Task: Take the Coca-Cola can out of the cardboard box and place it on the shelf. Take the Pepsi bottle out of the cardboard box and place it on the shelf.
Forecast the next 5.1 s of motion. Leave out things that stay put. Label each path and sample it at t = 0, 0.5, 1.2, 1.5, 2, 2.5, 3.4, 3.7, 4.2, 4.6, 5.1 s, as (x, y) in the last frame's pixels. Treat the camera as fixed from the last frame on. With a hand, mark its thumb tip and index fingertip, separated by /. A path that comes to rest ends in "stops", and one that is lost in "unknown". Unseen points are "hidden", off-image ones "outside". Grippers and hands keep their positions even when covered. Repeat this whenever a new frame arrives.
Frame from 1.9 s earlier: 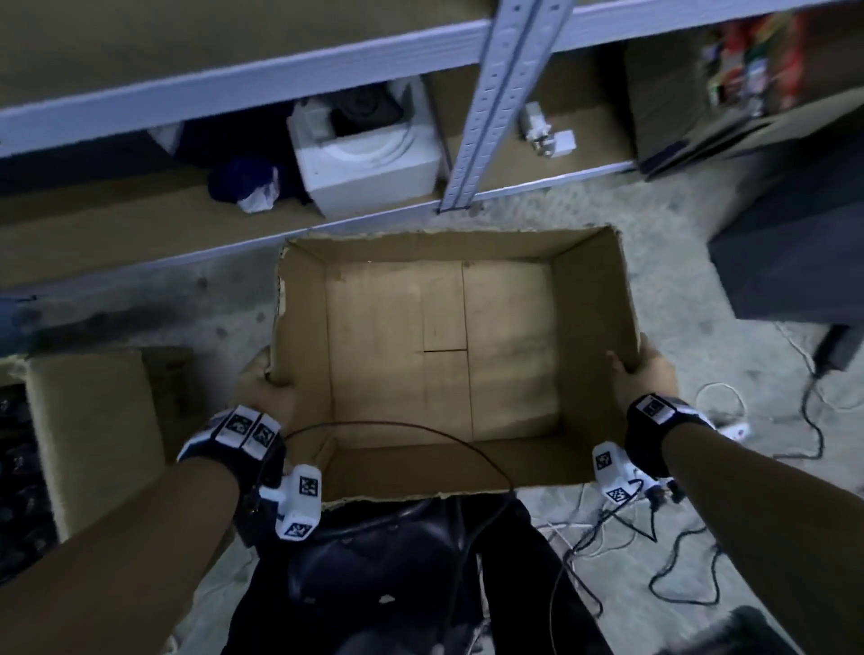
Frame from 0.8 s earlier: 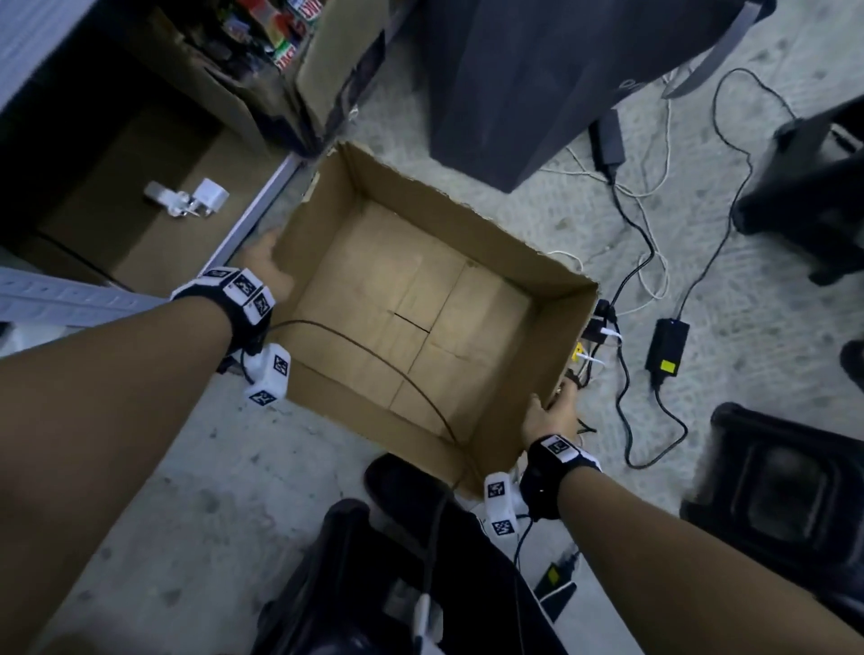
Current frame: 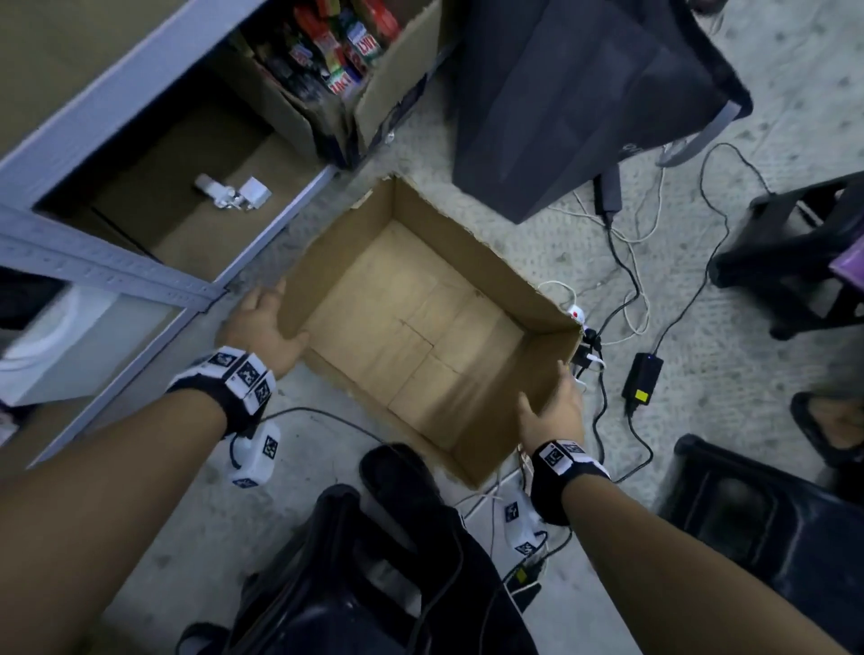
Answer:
empty cardboard box: (429, 335) (406, 314) stops
cardboard box of Pepsi bottles: outside outside outside outside outside outside outside (47, 643) (110, 555) (127, 529) (124, 526)
left hand: (307, 334)/(275, 281) (7, 611)/outside outside outside outside outside outside outside outside outside outside
right hand: (522, 393)/(561, 361) (264, 422)/(264, 335) outside outside outside outside outside outside (145, 465)/(145, 448) (191, 447)/(193, 433) (172, 446)/(169, 416)

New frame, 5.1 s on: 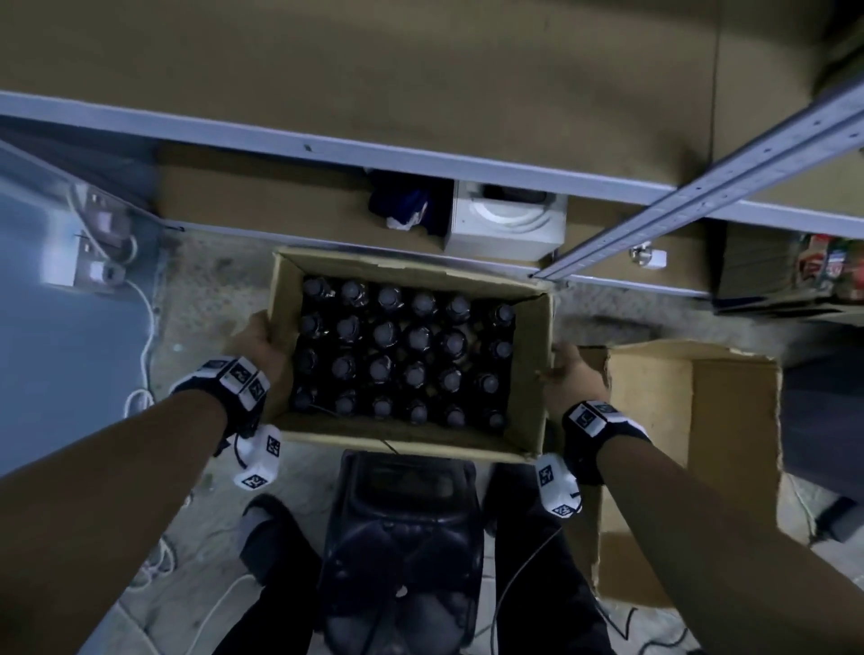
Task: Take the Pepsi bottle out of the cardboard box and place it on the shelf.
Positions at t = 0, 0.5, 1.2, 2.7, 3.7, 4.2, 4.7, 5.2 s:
Pepsi bottle: (316, 289) (316, 289) (316, 289) (316, 289) hidden hidden (335, 298) (337, 299)
Pepsi bottle: (354, 293) (354, 293) (354, 293) (354, 293) (350, 293) (357, 299) (373, 300) (379, 306)
left hand: (285, 339)/(268, 318) (289, 365)/(286, 339) (305, 277)/(292, 252) (307, 313)/(293, 297) (329, 303)/(320, 281) (327, 301)/(325, 293) (341, 316)/(332, 286) (347, 316)/(337, 287)
right hand: (541, 373)/(550, 353) (553, 335)/(565, 291) (438, 267)/(447, 226) (369, 311)/(376, 274) (358, 305)/(358, 281) (359, 319)/(354, 285) (364, 322)/(366, 285) (365, 330)/(371, 290)

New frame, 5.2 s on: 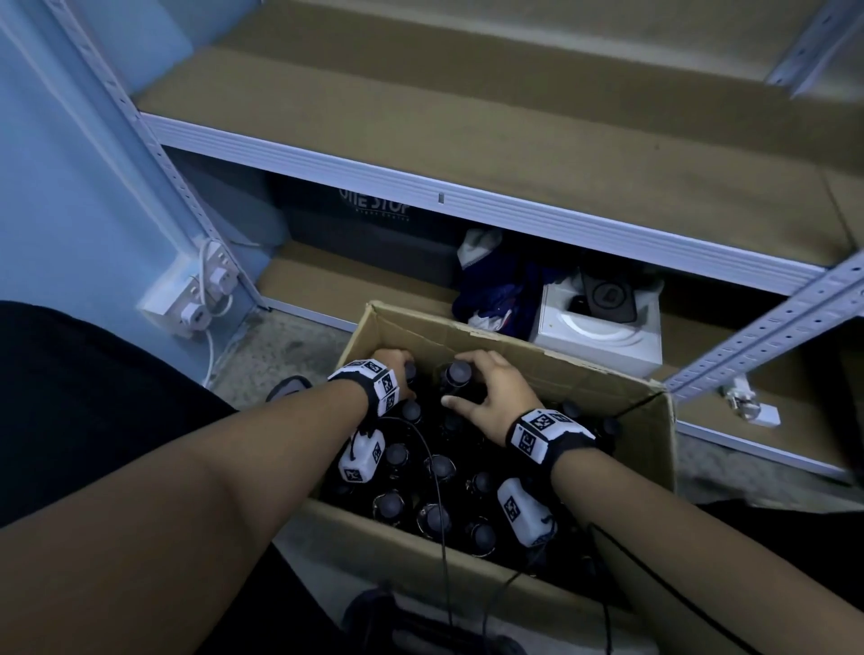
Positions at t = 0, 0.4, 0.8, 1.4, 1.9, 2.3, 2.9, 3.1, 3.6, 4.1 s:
Pepsi bottle: (408, 377) (410, 369) (408, 348) (350, 131) (314, 6) outside (339, 10) (335, 5) outside outside
Pepsi bottle: (459, 381) (455, 361) (478, 340) (516, 177) (536, 34) outside (497, 33) (483, 18) outside outside
left hand: (416, 395)/(411, 365) (417, 388)/(408, 357) (423, 350)/(402, 322) outside/(339, 13) outside outside (380, 35)/(352, 2) (372, 34)/(352, 1) outside outside
right hand: (443, 397)/(457, 357) (441, 374)/(461, 340) (465, 325)/(484, 297) (556, 28)/(560, 49) outside outside (463, 34)/(484, 8) (447, 17)/outside outside outside

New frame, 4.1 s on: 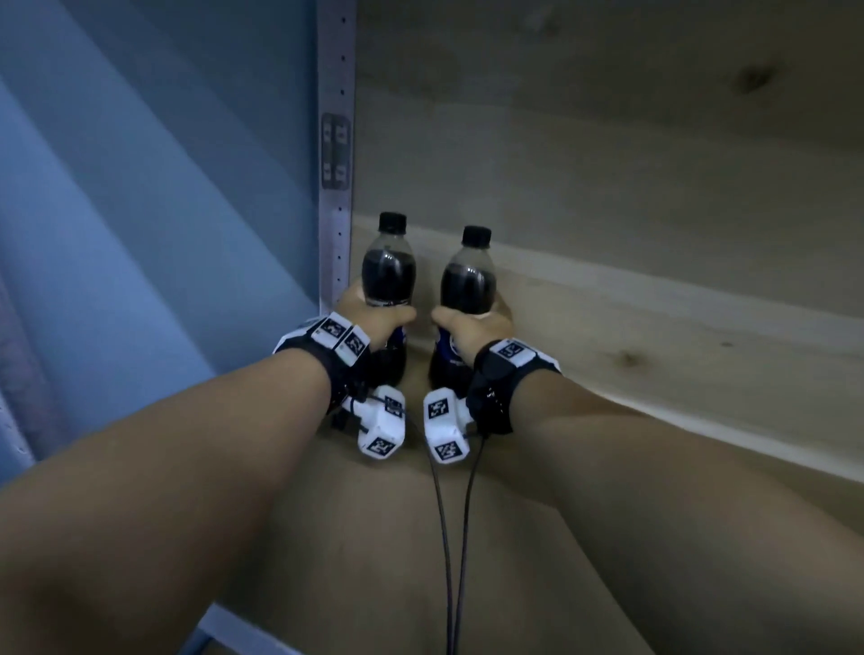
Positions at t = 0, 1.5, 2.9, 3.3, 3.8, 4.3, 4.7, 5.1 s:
Pepsi bottle: (387, 300) (437, 279) stops
Pepsi bottle: (463, 308) (470, 290) stops
left hand: (411, 312)/(403, 297) (418, 320)/(387, 307) unknown
right hand: (426, 307)/(454, 299) (478, 334)/(507, 292) unknown

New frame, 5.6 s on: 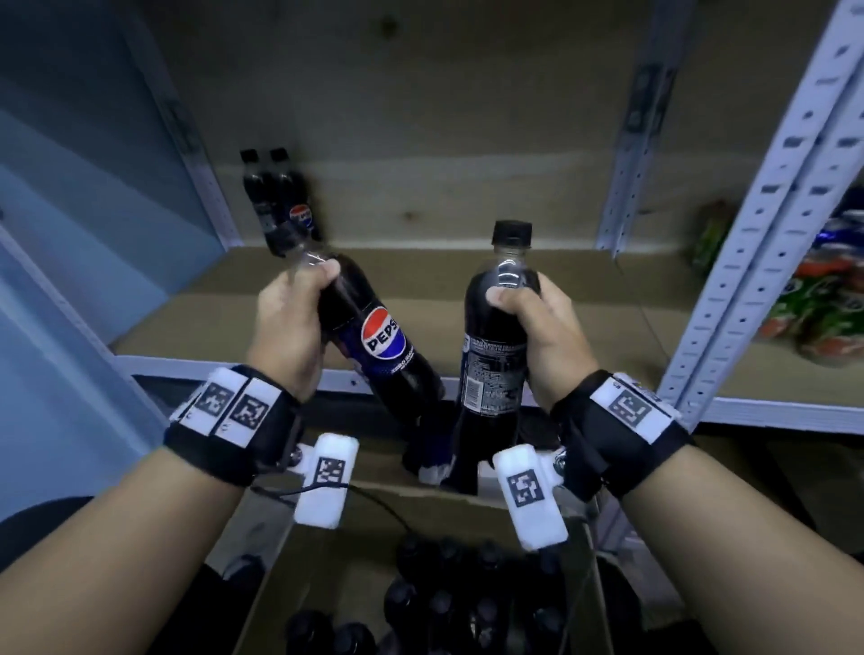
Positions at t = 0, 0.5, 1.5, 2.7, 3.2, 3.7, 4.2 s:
Pepsi bottle: (367, 328) (343, 258) (341, 284) (312, 226) (310, 229) (318, 214) (318, 205)
Pepsi bottle: (494, 354) (464, 245) (441, 280) (376, 225) (375, 226) (349, 212) (346, 201)
left hand: (339, 275)/(344, 269) (373, 235)/(342, 212) (382, 301)/(369, 292) (339, 237)/(326, 229) (330, 271)/(308, 254) (337, 255)/(312, 242) (334, 240)/(285, 222)
right hand: (488, 300)/(483, 288) (449, 218)/(459, 212) (415, 292)/(442, 273) (365, 233)/(376, 218) (370, 253)/(388, 244) (349, 240)/(370, 225) (343, 226)/(362, 220)

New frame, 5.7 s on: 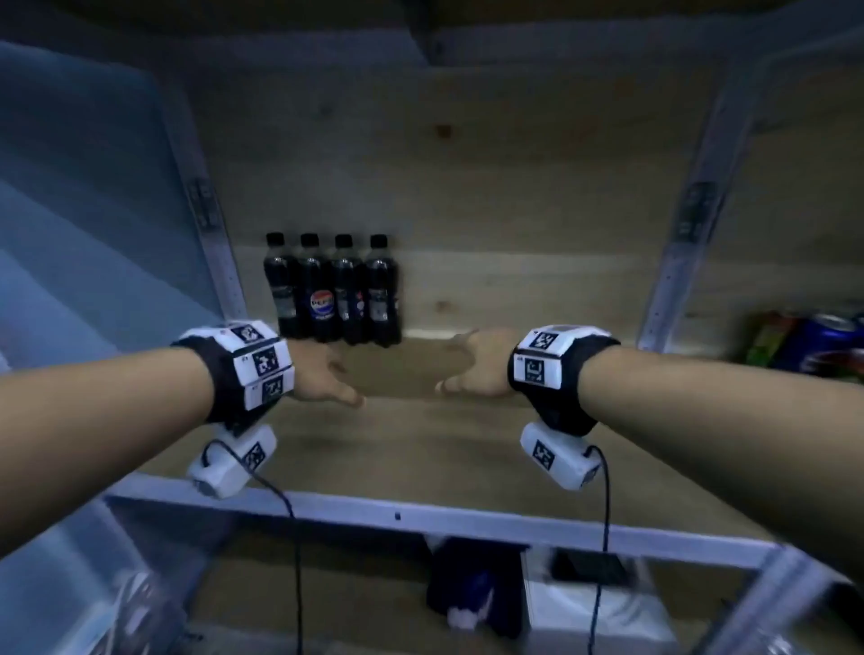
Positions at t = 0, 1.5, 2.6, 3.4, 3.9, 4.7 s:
left hand: (364, 387)/(340, 355) outside outside outside outside (361, 544)/(378, 582)
right hand: (434, 383)/(450, 337) outside outside outside outside (490, 601)/(470, 601)

